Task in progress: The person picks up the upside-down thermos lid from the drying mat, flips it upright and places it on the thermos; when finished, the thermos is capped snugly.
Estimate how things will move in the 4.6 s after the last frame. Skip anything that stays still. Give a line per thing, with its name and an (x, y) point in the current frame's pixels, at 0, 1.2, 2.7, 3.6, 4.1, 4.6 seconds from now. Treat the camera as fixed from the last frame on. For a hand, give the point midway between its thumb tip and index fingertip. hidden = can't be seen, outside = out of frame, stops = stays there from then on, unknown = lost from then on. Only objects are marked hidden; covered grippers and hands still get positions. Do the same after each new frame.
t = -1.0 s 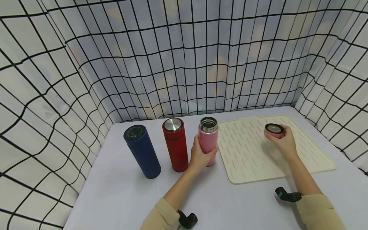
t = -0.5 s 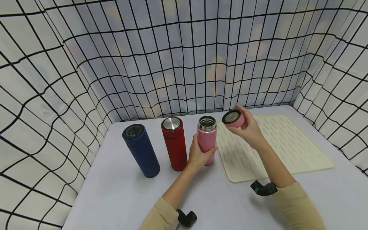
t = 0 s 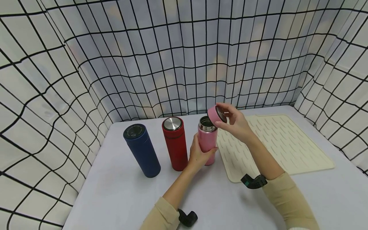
pink thermos lid with steel top: (217, 116) (208, 122) stops
right hand: (209, 115) (198, 121) (200, 113) (199, 116) stops

